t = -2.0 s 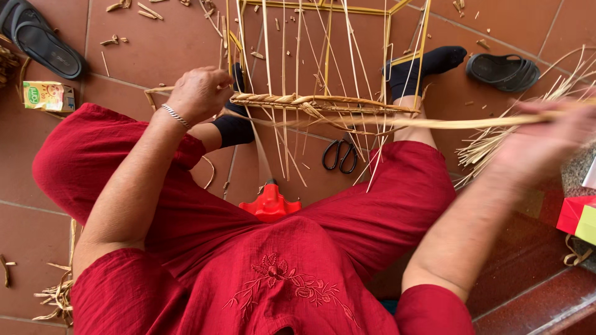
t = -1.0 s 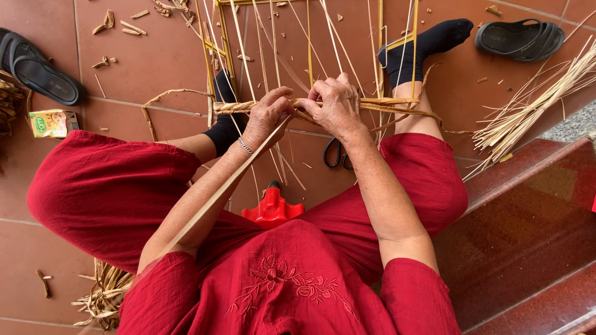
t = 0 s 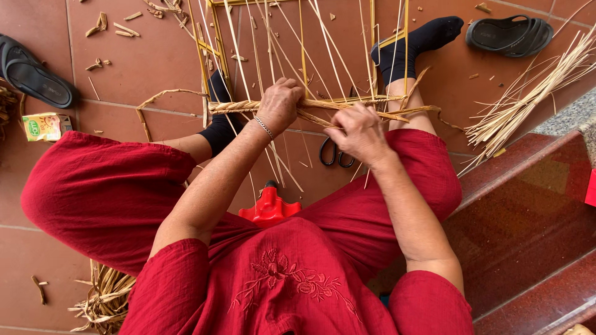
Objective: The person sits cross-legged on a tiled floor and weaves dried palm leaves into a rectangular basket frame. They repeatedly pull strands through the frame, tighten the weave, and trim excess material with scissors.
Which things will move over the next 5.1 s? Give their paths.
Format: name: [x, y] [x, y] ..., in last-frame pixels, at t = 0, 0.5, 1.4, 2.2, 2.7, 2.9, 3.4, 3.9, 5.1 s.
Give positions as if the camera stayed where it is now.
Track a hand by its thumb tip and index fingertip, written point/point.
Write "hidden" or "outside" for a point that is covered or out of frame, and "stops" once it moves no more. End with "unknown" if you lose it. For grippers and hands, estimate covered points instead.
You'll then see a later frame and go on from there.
crooked dried palm leaf strand: [164, 92] [164, 92] [164, 92] [164, 92] [164, 92] [164, 92] [162, 94] [168, 80] hidden
long flat dried palm leaf strand: [359, 114] [418, 80] hidden hidden hidden hidden hidden hidden hidden
left hand: [298, 97]/[303, 92] [291, 105]/[299, 100] [294, 87]/[291, 69] [302, 89]/[304, 81] [295, 108]/[301, 102] [292, 107]/[301, 103] [181, 83]/[183, 81] [191, 66]/[194, 71] [304, 115]/[315, 105]
right hand: [329, 132]/[340, 127] [449, 76]/[453, 82] [327, 75]/[325, 84] [302, 67]/[309, 74] [344, 105]/[334, 116] [352, 103]/[345, 115] [439, 95]/[422, 105] [470, 98]/[451, 100] [344, 95]/[345, 96]

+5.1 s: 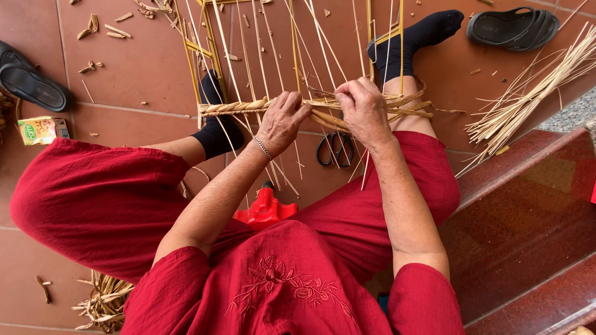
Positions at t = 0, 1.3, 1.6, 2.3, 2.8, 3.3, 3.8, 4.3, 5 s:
left hand: [298, 114]/[309, 104] [300, 108]/[304, 101] [299, 104]/[300, 100] [304, 101]/[306, 86] [326, 117]/[310, 108] [310, 104]/[307, 99] [309, 87]/[311, 76] [306, 96]/[306, 79] [316, 91]/[314, 78]
right hand: [338, 93]/[340, 94] [317, 119]/[331, 110] [334, 111]/[335, 102] [335, 114]/[332, 86] [333, 80]/[344, 81] [316, 96]/[331, 88] [373, 117]/[379, 116] [420, 126]/[417, 128] [308, 145]/[312, 153]

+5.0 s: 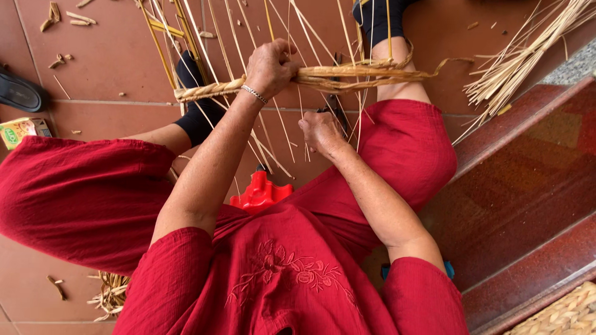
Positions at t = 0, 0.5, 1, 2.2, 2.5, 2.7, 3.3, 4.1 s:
left hand: [299, 61]/[296, 48] [295, 63]/[291, 47] [293, 54]/[279, 21] [312, 88]/[310, 73] [324, 70]/[313, 66] [311, 71]/[304, 66] [299, 56]/[301, 46] [301, 61]/[298, 39]
right hand: [299, 122]/[304, 130] [326, 108]/[330, 109] [321, 132]/[330, 138] [343, 35]/[345, 33] [353, 63]/[359, 58] [348, 70]/[353, 50] [330, 83]/[342, 82] [405, 76]/[423, 56]

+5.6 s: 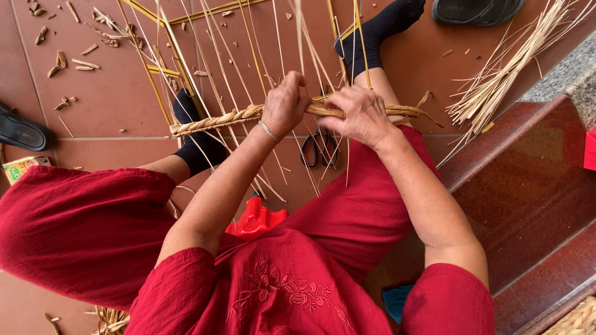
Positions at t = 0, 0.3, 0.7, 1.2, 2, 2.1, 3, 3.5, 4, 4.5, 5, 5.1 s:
yellow wire basket frame with reed spokes and woven edge: [259, 63] [258, 64] [256, 64] [256, 64] [253, 64] [253, 63] [250, 67] [248, 69] [250, 64] stops
left hand: [308, 97]/[301, 83] [301, 111]/[304, 82] [312, 116]/[311, 98] [309, 97]/[302, 90] [305, 74]/[301, 77] [302, 68]/[300, 81] [300, 94]/[295, 87] [298, 97]/[294, 73] [311, 93]/[311, 91] [311, 115]/[320, 92] [331, 107]/[317, 101] [332, 85]/[322, 83]
right hand: [326, 118]/[332, 104] [346, 102]/[346, 94] [343, 68]/[344, 71] [325, 97]/[334, 92] [395, 101]/[400, 102] [422, 103]/[428, 105] [337, 105]/[345, 102] [348, 110]/[356, 98] [350, 117]/[351, 116] [350, 77]/[349, 72] [361, 90]/[374, 86] [361, 95]/[370, 88]

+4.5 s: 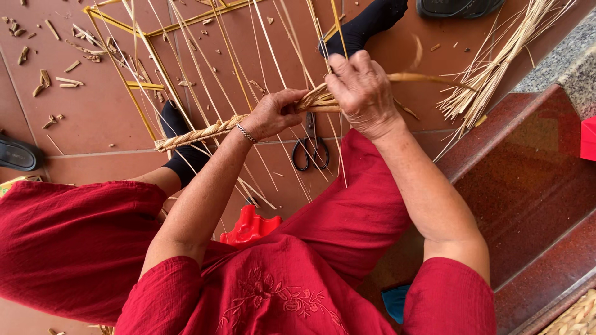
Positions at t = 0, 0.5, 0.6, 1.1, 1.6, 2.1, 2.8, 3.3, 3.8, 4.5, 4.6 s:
left hand: [300, 119]/[308, 95] [319, 110]/[306, 104] [318, 88]/[310, 86] [309, 108]/[302, 101] [290, 82]/[293, 78] [290, 65]/[282, 60] [309, 89]/[312, 88] [322, 121]/[316, 103] [316, 112]/[327, 96] [307, 73]/[309, 66] [305, 72]/[304, 63]
right hand: [335, 80]/[334, 75] [348, 91]/[362, 86] [349, 96]/[358, 89] [318, 94]/[337, 85] [369, 107]/[370, 115] [414, 116]/[428, 116] [338, 114]/[343, 106] [340, 87]/[340, 89] [333, 99]/[344, 92] [388, 109]/[399, 115] [413, 106]/[418, 111]

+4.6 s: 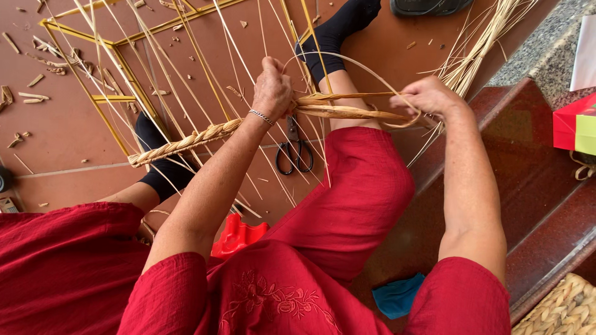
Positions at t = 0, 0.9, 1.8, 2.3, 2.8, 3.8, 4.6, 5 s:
left hand: [283, 73]/[282, 64] [293, 90]/[291, 76] [303, 110]/[310, 95] [330, 92]/[313, 91] [318, 86]/[312, 85] [313, 88]/[303, 82] [318, 102]/[322, 93] [321, 95]/[315, 88]
right hand: [393, 102]/[399, 107] [329, 125]/[330, 104] [326, 68]/[330, 75] [344, 79]/[354, 74] unknown

